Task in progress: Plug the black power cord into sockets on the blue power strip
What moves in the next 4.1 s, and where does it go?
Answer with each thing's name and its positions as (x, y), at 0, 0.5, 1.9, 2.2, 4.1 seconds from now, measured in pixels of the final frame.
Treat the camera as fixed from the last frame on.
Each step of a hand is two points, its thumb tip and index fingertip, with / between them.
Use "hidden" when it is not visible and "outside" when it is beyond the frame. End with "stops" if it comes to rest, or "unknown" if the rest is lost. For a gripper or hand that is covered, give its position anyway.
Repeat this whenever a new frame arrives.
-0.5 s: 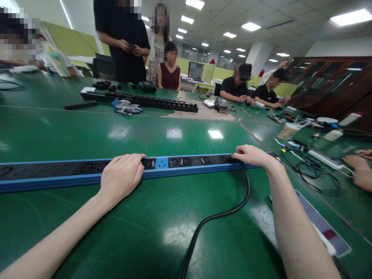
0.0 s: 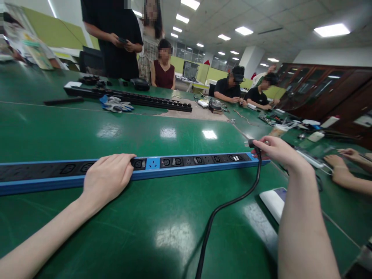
black power cord: (228, 204) (238, 205) (238, 206) (238, 206) (251, 206)
right hand: (252, 142)/(256, 147) (250, 153)/(258, 155) (248, 155)/(253, 153) (248, 156)/(253, 154) (256, 154)/(260, 154)

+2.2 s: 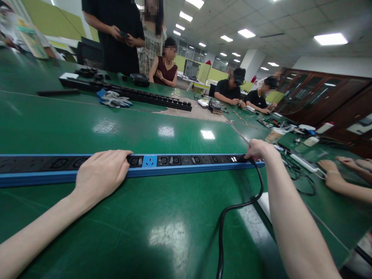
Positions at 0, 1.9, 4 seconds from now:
black power cord: (234, 207) (246, 207) hidden
right hand: (246, 158)/(250, 156) (254, 156)/(258, 156) unknown

